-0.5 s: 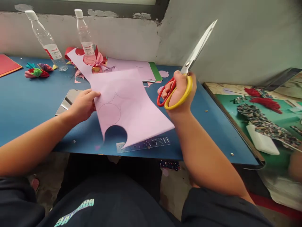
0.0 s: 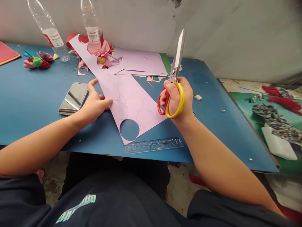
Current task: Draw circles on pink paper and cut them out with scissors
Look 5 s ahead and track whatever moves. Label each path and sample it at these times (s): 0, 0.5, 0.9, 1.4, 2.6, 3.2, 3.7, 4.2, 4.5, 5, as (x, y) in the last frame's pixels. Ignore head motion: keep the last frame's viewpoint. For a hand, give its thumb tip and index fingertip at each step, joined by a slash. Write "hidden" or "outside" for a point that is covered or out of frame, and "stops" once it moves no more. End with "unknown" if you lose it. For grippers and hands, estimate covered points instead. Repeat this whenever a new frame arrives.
scissors with red and yellow handles: (174, 79) (163, 87) (153, 95) (145, 98) (141, 106) stops
pink paper sheet with drawn circles: (128, 104) (128, 96) (119, 90) (107, 83) (105, 75) (107, 77) (114, 77) (121, 77) (120, 78) (126, 73)
left hand: (114, 102)/(100, 82) (120, 106)/(120, 99) (113, 99)/(110, 94) (113, 91)/(107, 81) (113, 94)/(107, 75) (116, 98)/(112, 79) unknown

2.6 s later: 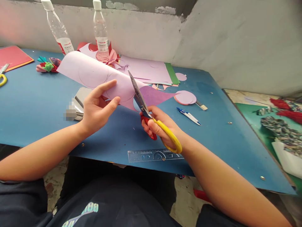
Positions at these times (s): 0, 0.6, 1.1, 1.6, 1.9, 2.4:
pink paper sheet with drawn circles: (113, 82) (115, 84) (122, 85) (129, 85) (128, 86) (134, 81)
left hand: (120, 101)/(115, 82) (123, 105)/(121, 87) unknown

